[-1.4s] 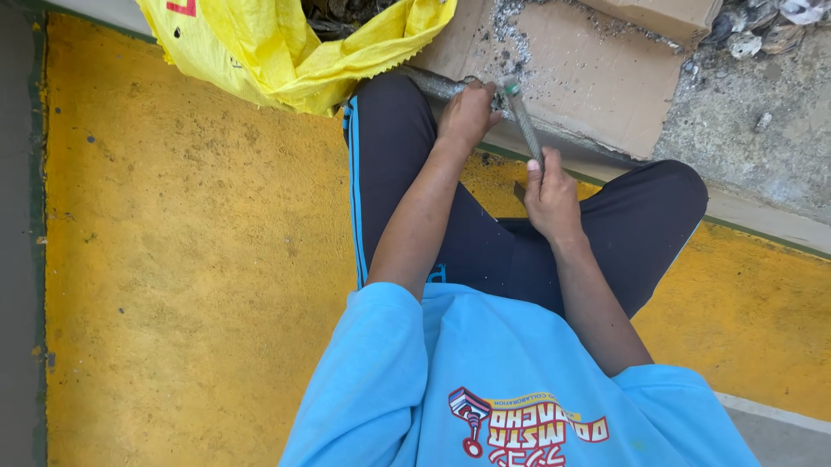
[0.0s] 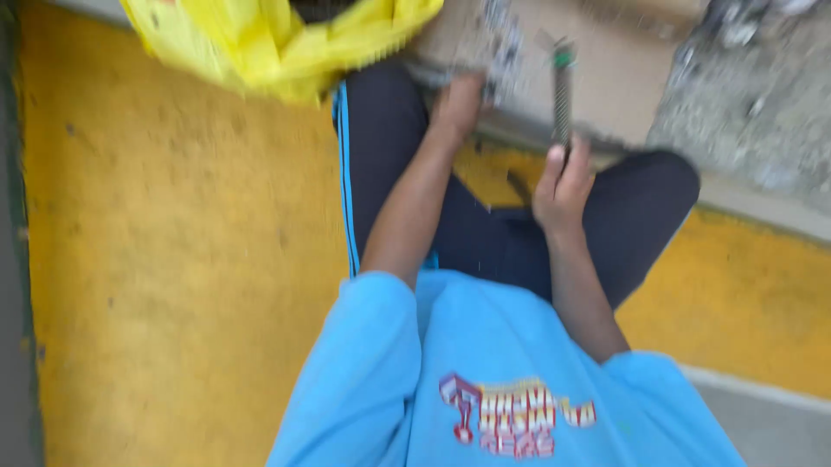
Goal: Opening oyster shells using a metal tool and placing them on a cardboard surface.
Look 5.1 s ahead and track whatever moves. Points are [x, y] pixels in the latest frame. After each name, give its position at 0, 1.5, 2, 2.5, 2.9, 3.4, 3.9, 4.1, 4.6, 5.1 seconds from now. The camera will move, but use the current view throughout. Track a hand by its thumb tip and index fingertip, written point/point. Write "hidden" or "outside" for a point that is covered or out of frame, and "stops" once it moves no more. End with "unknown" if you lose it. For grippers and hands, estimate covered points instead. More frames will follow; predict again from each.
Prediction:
metal rod tool with green-tied nail: [562, 101] [524, 128] [550, 107] [649, 130] [676, 148] [678, 153] [669, 152] [661, 152] [658, 154] [647, 145]
oyster shell: [487, 91] [484, 97] [486, 83] [484, 84] [511, 147] hidden hidden hidden hidden hidden
oyster shell: hidden hidden hidden hidden hidden hidden hidden hidden [444, 11] [485, 52]
left hand: [488, 119]/[481, 95] [487, 119]/[487, 96] [482, 117]/[477, 94] [472, 63]/[499, 93] [529, 131]/[500, 147] [563, 47]/[534, 11] outside outside outside [483, 25]/[469, 42]
right hand: [548, 155]/[552, 145] [540, 170]/[542, 155] [540, 159]/[544, 147] [640, 180]/[619, 178] [662, 189]/[639, 183] [668, 188]/[642, 185] [662, 184]/[639, 183] [653, 187]/[629, 187] [649, 188]/[628, 186] [639, 183]/[619, 180]

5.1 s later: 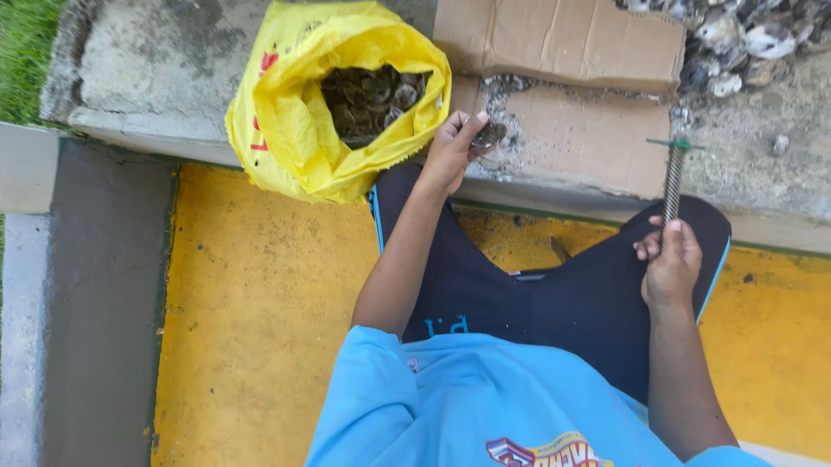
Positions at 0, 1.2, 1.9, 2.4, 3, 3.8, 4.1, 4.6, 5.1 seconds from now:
metal rod tool with green-tied nail: [673, 184] [557, 197] [557, 194] [566, 195] [655, 168] [733, 135] [566, 173] [523, 180] [519, 177]
oyster shell: [487, 134] [507, 168] [505, 163] [525, 167] [573, 142] [573, 122] [504, 157] [480, 163] [489, 166]
left hand: [480, 115]/[473, 129] [497, 155]/[492, 164] [489, 148]/[499, 158] [514, 163]/[514, 147] [573, 142]/[584, 109] [564, 126]/[576, 91] [501, 170]/[499, 144] [489, 180]/[473, 150] [498, 180]/[485, 156]
right hand: [675, 221]/[654, 222] [567, 233]/[566, 234] [572, 231]/[560, 235] [584, 231]/[571, 234] [674, 213]/[658, 215] [721, 188]/[704, 187] [572, 204]/[574, 204] [527, 206]/[538, 201] [531, 204]/[541, 194]

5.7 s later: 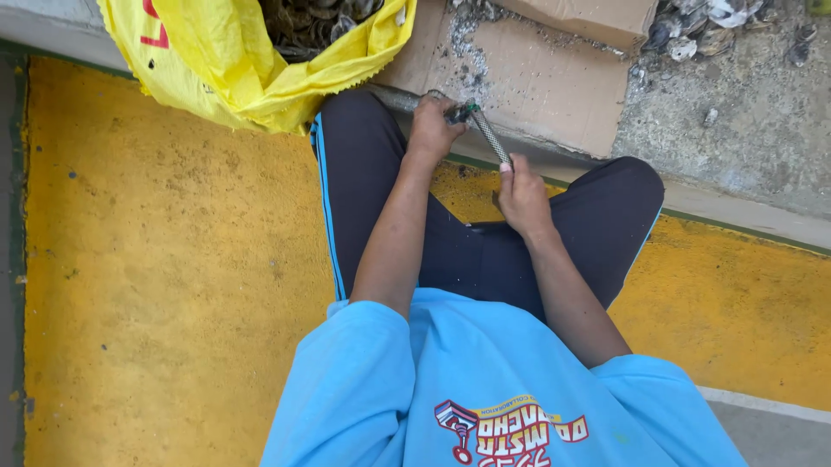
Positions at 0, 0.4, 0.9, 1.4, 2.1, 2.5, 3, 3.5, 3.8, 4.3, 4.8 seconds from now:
metal rod tool with green-tied nail: [490, 135] [516, 113] [558, 128] [646, 170] [656, 167] [649, 157] [646, 154] [629, 163] [625, 161] [616, 160] [608, 160]
yellow sack of oysters: [253, 54] [253, 54] [253, 54] [253, 54] [253, 54] [253, 54] outside [272, 1] [277, 5] [265, 4] [261, 11]
oyster shell: [456, 114] [458, 119] [457, 119] [529, 97] hidden hidden hidden hidden hidden hidden hidden
left hand: [466, 130]/[456, 105] [464, 133]/[458, 109] [469, 133]/[456, 109] [508, 90]/[555, 90] [568, 95]/[552, 45] [277, 31]/[270, 18] outside [319, 43]/outside [322, 46]/outside [319, 53]/outside [325, 60]/outside
right hand: [510, 163]/[516, 151] [520, 152]/[525, 140] [560, 174]/[557, 164] [637, 212]/[618, 205] [644, 203]/[627, 197] [640, 196]/[625, 192] [639, 194]/[623, 191] [627, 198]/[612, 200] [628, 197]/[611, 199] [621, 193]/[606, 199] [612, 195]/[600, 200]

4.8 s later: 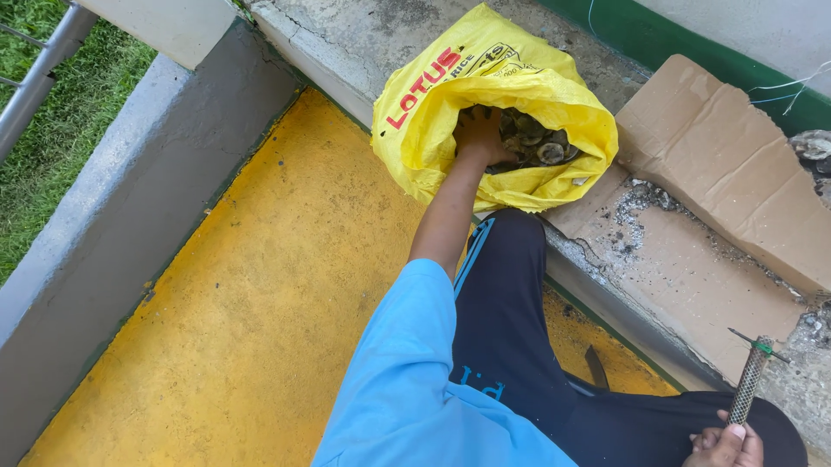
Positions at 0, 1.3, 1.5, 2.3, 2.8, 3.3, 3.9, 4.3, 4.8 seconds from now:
metal rod tool with green-tied nail: [747, 384] [741, 363] [746, 368] [745, 383] [749, 370] [738, 367] [729, 374] [731, 371] [736, 374]
handful of oyster shells: hidden hidden hidden hidden [591, 131] [625, 198] [587, 173] stops
left hand: [511, 163]/[496, 101] [507, 173]/[500, 112] [505, 171]/[500, 128] unknown
right hand: [737, 426]/[719, 422] [729, 408]/[711, 398] [736, 412]/[717, 401] [733, 415]/[716, 402] [733, 413]/[719, 400] [723, 408]/[707, 395] [718, 414]/[702, 402] [717, 414]/[702, 400] [725, 414]/[708, 402]

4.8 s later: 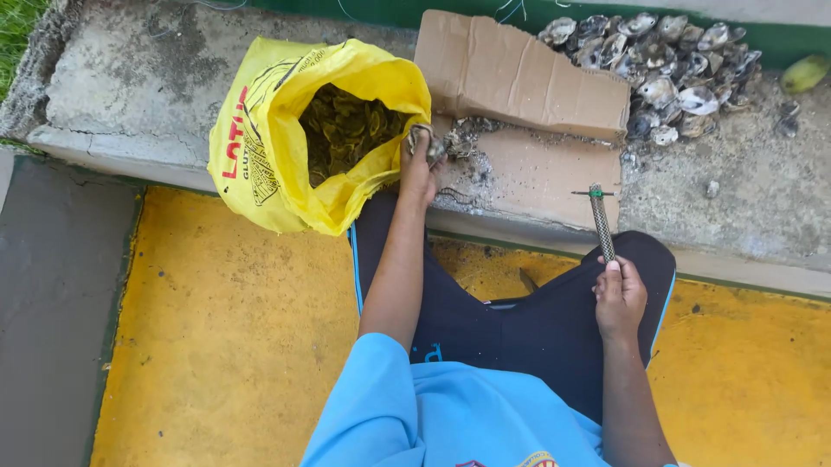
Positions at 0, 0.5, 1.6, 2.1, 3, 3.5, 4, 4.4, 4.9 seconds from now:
metal rod tool with green-tied nail: [602, 227] [598, 228] [584, 226] [578, 226] [545, 240] [498, 202] [498, 209] [504, 199] [502, 207]
handful of oyster shells: [426, 144] [453, 135] [449, 149] stops
oyster shell: hidden hidden [478, 169] [481, 188] [481, 192] [484, 196] [483, 190] [488, 195] [491, 196]
left hand: [424, 135]/[420, 131] [460, 171]/[462, 144] [480, 175]/[478, 167] [466, 194]/[478, 189] [476, 195]/[477, 181] [481, 197]/[475, 189] [480, 199]/[478, 185] [481, 200]/[479, 185] [487, 201]/[483, 187]
right hand: [612, 260]/[600, 259] [606, 260]/[596, 257] [594, 263]/[586, 261] [592, 261]/[582, 260] [565, 262]/[569, 259] [509, 232]/[518, 229] [511, 237]/[517, 233] [511, 233]/[516, 231] [515, 230]/[522, 225]

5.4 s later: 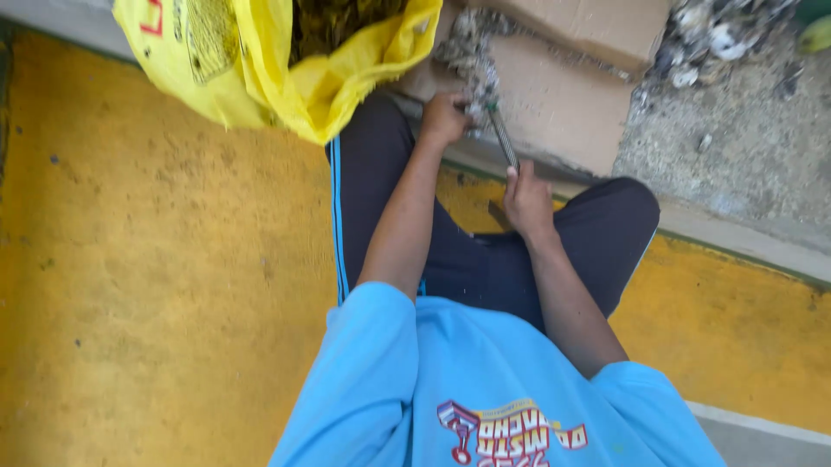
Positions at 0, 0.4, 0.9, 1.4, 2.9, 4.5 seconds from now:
metal rod tool with green-tied nail: [501, 135] [519, 119] [513, 123] [500, 134] [529, 122] [657, 123]
left hand: [473, 117]/[470, 101] [471, 122]/[467, 101] [473, 120]/[468, 101] [469, 121]/[468, 98] [470, 122]/[467, 103] [497, 76]/[491, 41]
right hand: [516, 164]/[521, 163] [516, 164]/[522, 158] [517, 157]/[523, 153] [517, 162]/[521, 159] [525, 167]/[525, 159] [621, 157]/[623, 154]

